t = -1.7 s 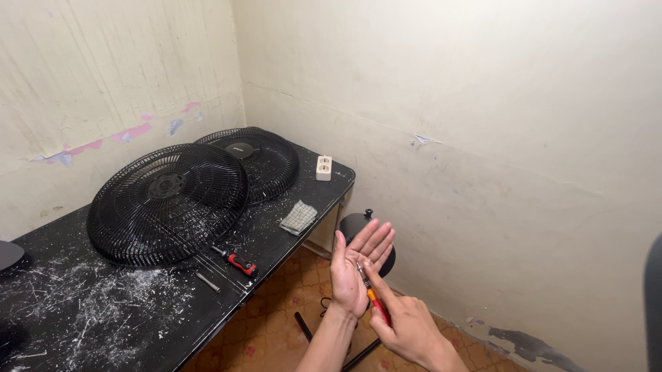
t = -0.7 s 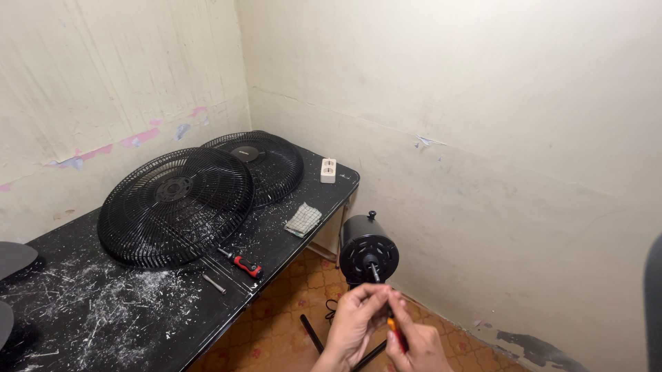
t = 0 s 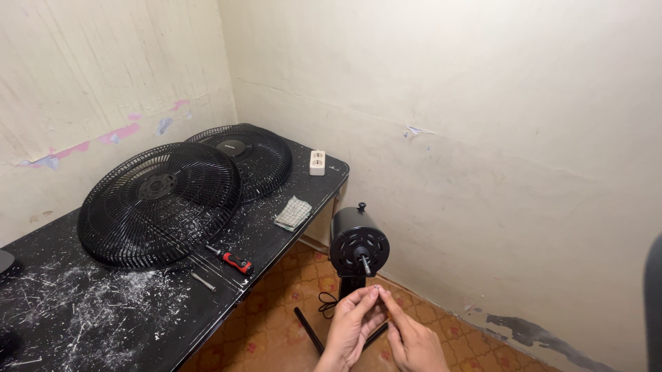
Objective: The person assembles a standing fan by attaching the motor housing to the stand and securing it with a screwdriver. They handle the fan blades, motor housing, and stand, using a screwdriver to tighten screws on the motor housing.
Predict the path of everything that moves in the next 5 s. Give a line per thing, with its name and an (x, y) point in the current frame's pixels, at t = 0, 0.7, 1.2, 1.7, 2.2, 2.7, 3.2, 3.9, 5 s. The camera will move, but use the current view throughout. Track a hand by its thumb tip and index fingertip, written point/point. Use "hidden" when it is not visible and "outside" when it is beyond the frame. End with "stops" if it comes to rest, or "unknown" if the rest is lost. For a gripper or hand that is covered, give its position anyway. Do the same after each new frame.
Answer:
red and yellow screwdriver: (385, 320) (386, 308) (397, 300) (400, 291) (379, 252) (382, 250) (382, 250) (384, 246) (386, 238)
small silver screw: (378, 289) (378, 285) (388, 276) (393, 264) (371, 237) (374, 235) (371, 233) (372, 231) hidden
left hand: (371, 292)/(379, 291) (373, 289)/(378, 287) (381, 278)/(390, 277) (353, 240)/(354, 208) (365, 235)/(367, 213) (365, 233)/(370, 210) (366, 233)/(371, 211) (366, 234)/(370, 211) (366, 231)/(371, 224)
right hand: (391, 328)/(387, 291) (384, 317)/(385, 285) (393, 306)/(396, 274) (396, 294)/(399, 263) (381, 260)/(375, 234) (384, 257)/(379, 233) (381, 251)/(376, 231) (381, 246)/(383, 233) (391, 258)/(391, 241)

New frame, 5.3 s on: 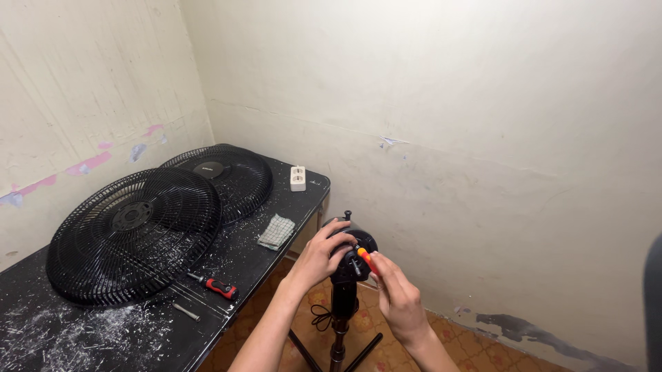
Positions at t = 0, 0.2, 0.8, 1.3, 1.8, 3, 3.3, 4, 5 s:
red and yellow screwdriver: (365, 256) (367, 261) (369, 261) (366, 257) (373, 261) (372, 262) (375, 263) (365, 254) (350, 264)
black fan motor on stand: (350, 251) (350, 251) (350, 251) (350, 251) (350, 251) (350, 251) (350, 251) (353, 248) (308, 265)
small silver screw: hidden hidden hidden hidden hidden (355, 241) (355, 240) (353, 239) (323, 258)
left hand: (349, 249)/(352, 241) (350, 249)/(351, 238) (345, 247)/(354, 237) (350, 247)/(355, 238) (350, 248)/(358, 238) (363, 269)/(381, 270) (369, 262)/(377, 256) (341, 291)/(323, 275) (332, 292)/(315, 284)
right hand: (376, 274)/(374, 253) (364, 274)/(379, 258) (362, 267)/(387, 278) (382, 282)/(376, 261) (372, 274)/(391, 278) (374, 276)/(394, 286) (375, 281)/(392, 279) (378, 279)/(372, 257) (367, 273)/(364, 256)

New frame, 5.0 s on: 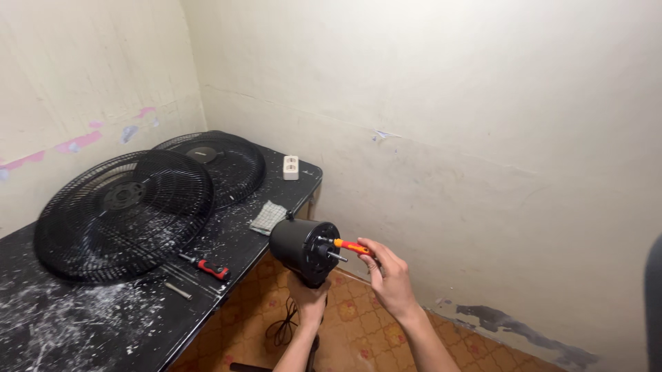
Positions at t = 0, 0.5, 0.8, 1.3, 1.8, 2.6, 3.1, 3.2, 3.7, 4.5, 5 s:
left hand: (327, 274)/(310, 266) (323, 286)/(318, 285) (348, 251)/(364, 242) (340, 237)/(348, 230) (341, 240)/(346, 225) (335, 239)/(344, 232) stops
right hand: (364, 255)/(361, 238) (362, 247)/(366, 232) (363, 241)/(367, 244) (365, 252)/(362, 230) (368, 246)/(365, 231) (373, 251)/(361, 229) (364, 253)/(360, 226) (373, 255)/(351, 232) (363, 254)/(372, 245) (362, 254)/(369, 242) (370, 257)/(354, 237)

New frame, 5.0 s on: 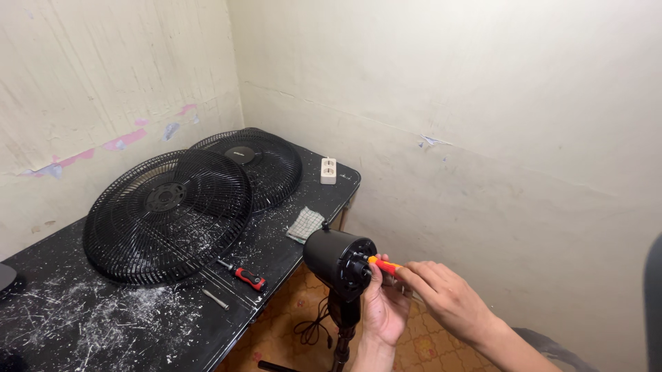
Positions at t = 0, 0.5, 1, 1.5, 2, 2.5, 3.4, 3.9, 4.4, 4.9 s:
red and yellow screwdriver: (384, 266) (383, 263) (375, 263) (377, 263) (378, 261) (375, 264) (374, 266) (379, 270) (406, 272) (348, 320)
left hand: (371, 266)/(381, 257) (369, 265)/(379, 254) (370, 271)/(390, 266) (339, 220)/(348, 223) (367, 235)/(373, 235) (364, 238)/(370, 239) (365, 242)/(372, 242) (367, 245)/(375, 241) (357, 275)/(363, 252) outside/(147, 366)
right hand: (417, 292)/(400, 269) (418, 284)/(405, 262) (404, 283)/(389, 254) (405, 283)/(387, 255) (402, 275)/(387, 249) (375, 272)/(385, 262) (396, 275)/(392, 263) (388, 279)/(394, 267) (405, 278)/(407, 264) (345, 322)/(348, 305)

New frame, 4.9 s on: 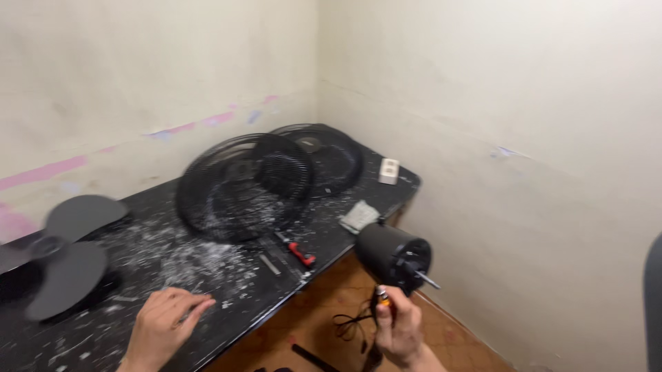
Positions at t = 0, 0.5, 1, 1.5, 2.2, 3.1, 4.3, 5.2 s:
red and yellow screwdriver: (384, 302) (233, 307) (168, 330) (177, 326) (185, 326) (328, 319) (437, 342) (447, 329)
small silver screw: hidden hidden hidden hidden hidden (135, 327) (357, 275) (417, 296)
left hand: (205, 307)/(202, 299) outside outside outside outside (141, 333)/(133, 329) (353, 278)/(358, 271) (406, 295)/(417, 291)
right hand: (380, 303)/(386, 288) (226, 317)/(229, 302) (151, 333)/(173, 341) (160, 329)/(182, 335) (165, 327)/(185, 335) (321, 316)/(317, 308) (433, 346)/(434, 331) (441, 329)/(442, 316)

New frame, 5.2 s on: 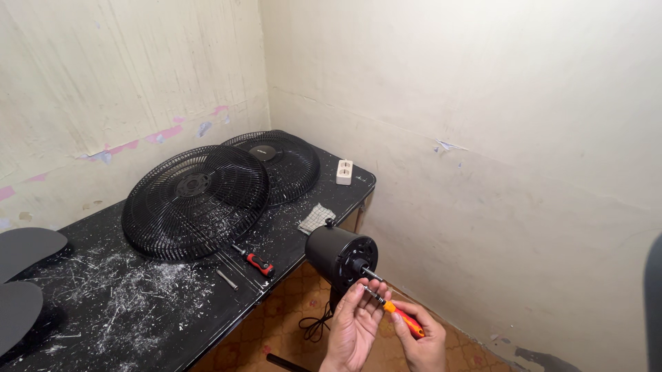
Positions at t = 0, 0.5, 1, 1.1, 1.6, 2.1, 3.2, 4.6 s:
red and yellow screwdriver: (400, 315) (392, 321) (390, 325) (387, 332) (391, 330) (391, 332) (387, 329) (355, 338)
small silver screw: (365, 288) (385, 289) (381, 299) (374, 303) (374, 301) (382, 302) (378, 301) (346, 306)
left hand: (355, 288)/(365, 283) (378, 294)/(389, 288) (354, 273)/(393, 274) (343, 259)/(395, 257) (342, 255)/(403, 253) (338, 255)/(400, 253) (357, 295)/(379, 289) (343, 306)/(349, 303)
right hand: (395, 316)/(395, 303) (388, 326)/(392, 292) (388, 332)/(389, 299) (387, 337)/(383, 306) (387, 334)/(388, 297) (388, 332)/(397, 319) (383, 331)/(390, 316) (374, 325)/(372, 312)

